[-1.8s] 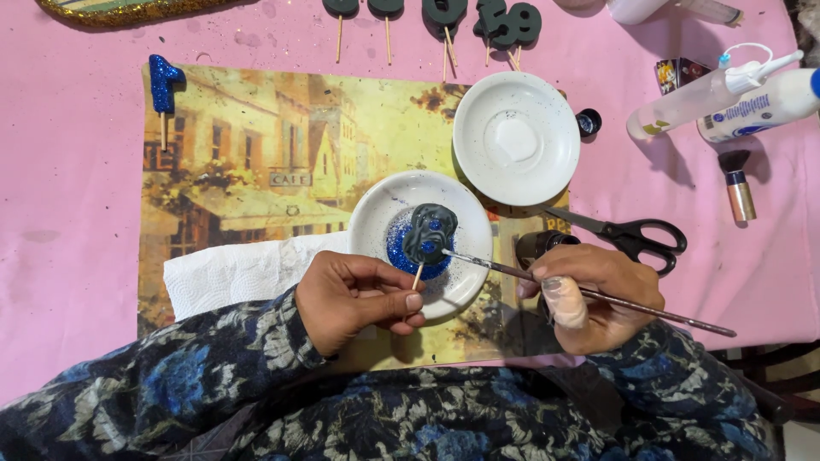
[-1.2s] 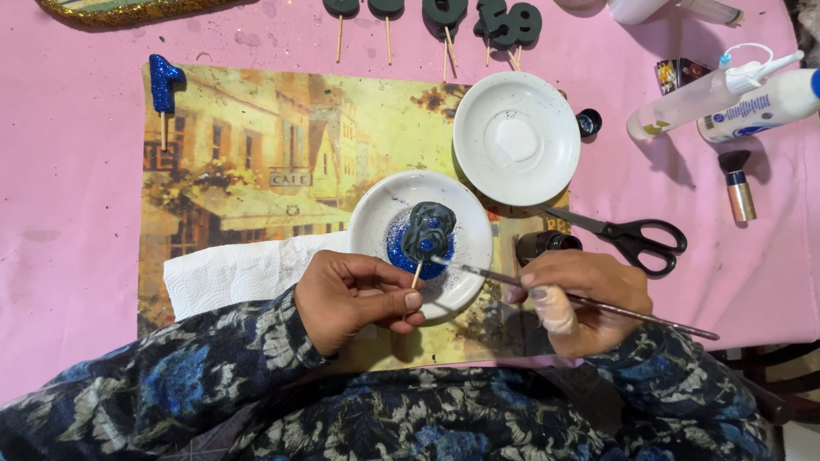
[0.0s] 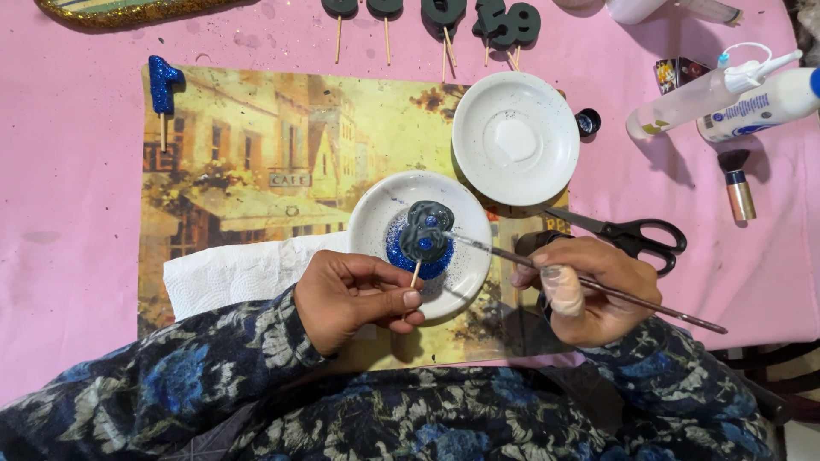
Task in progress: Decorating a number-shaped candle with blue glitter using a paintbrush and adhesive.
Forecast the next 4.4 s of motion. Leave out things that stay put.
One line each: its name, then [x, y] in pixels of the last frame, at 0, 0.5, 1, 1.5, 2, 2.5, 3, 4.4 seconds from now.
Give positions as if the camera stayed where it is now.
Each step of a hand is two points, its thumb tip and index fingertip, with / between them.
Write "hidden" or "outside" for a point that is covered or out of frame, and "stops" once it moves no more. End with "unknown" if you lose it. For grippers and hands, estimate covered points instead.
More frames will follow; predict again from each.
thin long-handled paintbrush: [584, 282] [581, 277] [562, 301] [555, 297] [551, 293] [556, 295] [545, 280] [576, 281]
right hand: [547, 278]/[533, 262] [542, 274]/[532, 256] [522, 295]/[510, 291] [524, 294]/[510, 280] [520, 302]/[511, 277] [528, 301]/[515, 278] [514, 282]/[506, 264] [539, 287]/[529, 262]

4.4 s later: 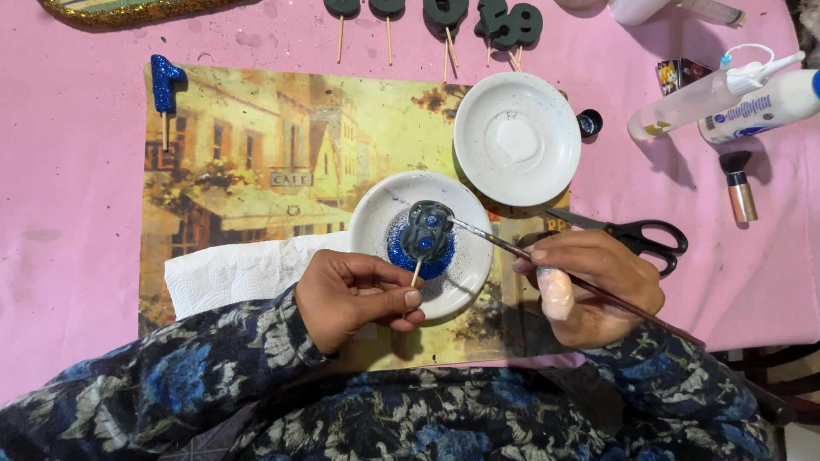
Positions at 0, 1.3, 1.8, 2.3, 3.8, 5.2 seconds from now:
number 8 candle on a toothpick: [428, 230] [422, 225] [420, 223] [416, 214] [425, 221] [432, 239]
thin long-handled paintbrush: [577, 280] [568, 293] [569, 294] [584, 254] [582, 275] [552, 266]
left hand: [421, 301]/[416, 287] [420, 294]/[414, 283] [418, 292]/[414, 283] [412, 284]/[416, 272] [414, 295]/[422, 282] [424, 308]/[420, 295]
right hand: [540, 287]/[530, 262] [533, 298]/[523, 280] [530, 299]/[519, 281] [557, 271]/[553, 236] [550, 277]/[540, 257] [526, 264]/[516, 246]

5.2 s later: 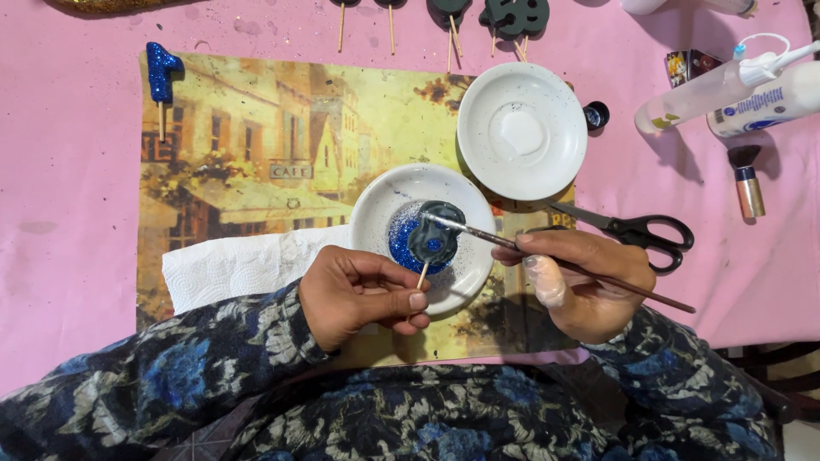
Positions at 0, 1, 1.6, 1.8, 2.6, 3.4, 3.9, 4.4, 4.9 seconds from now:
number 8 candle on a toothpick: [436, 233] [434, 230] [425, 216] [423, 212] [425, 215] [425, 217] [427, 219] stops
thin long-handled paintbrush: [559, 262] [570, 268] [582, 271] [584, 273] [588, 273] [591, 271] [558, 286] [545, 292] [539, 291]
left hand: [427, 303]/[423, 290] [426, 300]/[422, 287] [422, 289]/[419, 277] [420, 287]/[419, 277] [417, 287]/[416, 276] [418, 289]/[422, 276] [423, 291]/[420, 279] [427, 299]/[420, 284] [427, 300]/[421, 285]
right hand: [532, 260]/[522, 241] [538, 264]/[528, 252] [550, 275]/[537, 262] [547, 273]/[536, 260] [544, 272]/[534, 259] [552, 273]/[546, 249] [526, 293]/[513, 274] [515, 295]/[499, 276] [513, 295]/[494, 276]

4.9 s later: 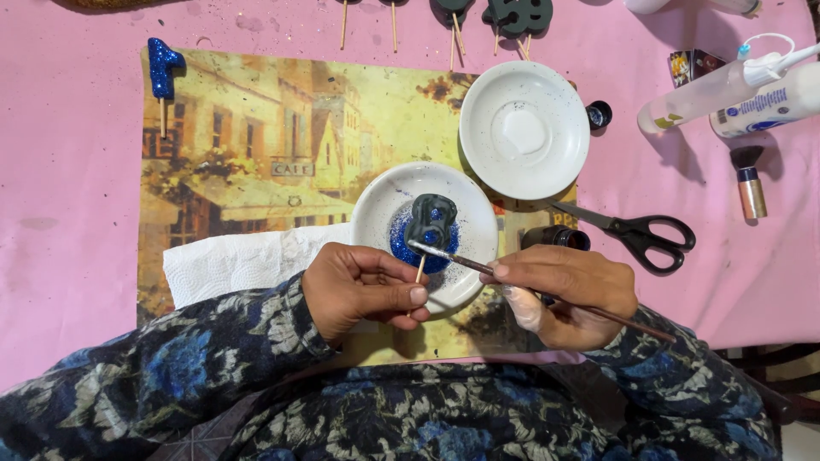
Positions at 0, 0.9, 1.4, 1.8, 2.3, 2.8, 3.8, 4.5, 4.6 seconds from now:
number 8 candle on a toothpick: [432, 224] [428, 218] [426, 215] [425, 213] [427, 211] [433, 226] [437, 241] stops
thin long-handled paintbrush: [542, 291] [597, 280] [633, 119] [616, 129] [601, 144] stops
brown glitter bottle with white label: [553, 238] [553, 238] [553, 238] [553, 238] [553, 238] [553, 238] [529, 234] stops
left hand: [429, 300]/[422, 285] [422, 289]/[423, 276] [421, 284]/[420, 271] [419, 280]/[421, 266] [423, 281]/[419, 266] [428, 294]/[424, 278] [423, 305]/[426, 292] [425, 312]/[423, 298] [427, 313]/[421, 298]
right hand: [515, 295]/[497, 276] [559, 318]/[551, 262] [614, 118]/[609, 118] [645, 105]/[624, 109] [731, 146]/[733, 127] [523, 257]/[555, 201] [519, 257]/[540, 200] [518, 276]/[518, 204] [516, 273]/[523, 191]

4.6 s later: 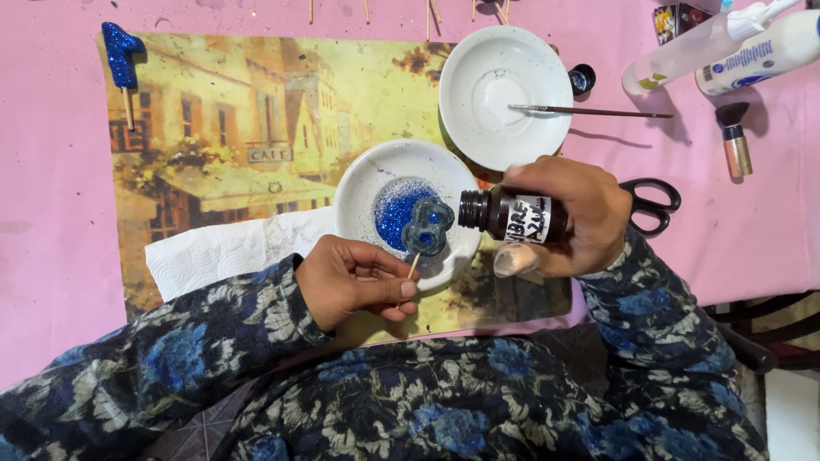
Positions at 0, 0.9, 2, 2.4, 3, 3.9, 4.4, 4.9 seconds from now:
brown glitter bottle with white label: [515, 216] [516, 229] [494, 241] [489, 246] [483, 247] [502, 237] [507, 224] [497, 225]
right hand: [505, 252]/[510, 168] [513, 258]/[504, 185] [493, 284]/[489, 201] [485, 294]/[480, 208] [482, 294]/[474, 219] [500, 282]/[498, 205] [504, 267]/[510, 182] [496, 262]/[498, 185]

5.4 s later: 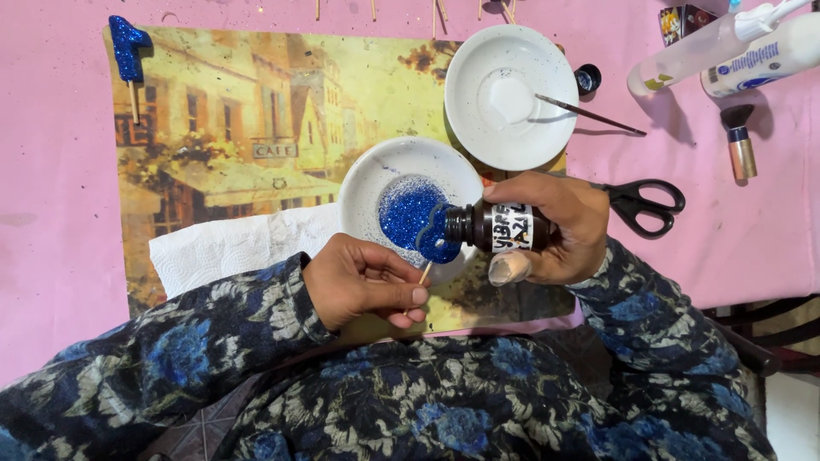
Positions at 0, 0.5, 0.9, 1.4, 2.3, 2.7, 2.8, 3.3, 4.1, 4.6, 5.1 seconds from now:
number 8 candle on a toothpick: [441, 234] [440, 235] [439, 231] [435, 225] [434, 222] [430, 221] [431, 221] [427, 222] [426, 208] [436, 206] [435, 202]
brown glitter bottle with white label: [500, 227] [509, 214] [521, 214] [529, 215] [525, 212] [515, 223] [521, 219] [518, 246] [573, 213] stops
left hand: [430, 303]/[424, 288] [429, 306]/[422, 288] [425, 297]/[420, 283] [420, 291]/[417, 278] [421, 291]/[417, 277] [422, 292]/[417, 275] [421, 291]/[417, 274] [393, 261]/[392, 256] [399, 262]/[399, 251] [413, 260]/[412, 259] [414, 269]/[412, 259]
right hand: [499, 262]/[499, 190] [509, 249]/[511, 179] [514, 242]/[515, 177] [529, 250]/[527, 179] [524, 244]/[526, 181] [511, 254]/[515, 187] [519, 249]/[517, 180] [529, 259]/[534, 216] [539, 231]/[582, 190] [600, 244]/[645, 197] [439, 375]/[431, 264]

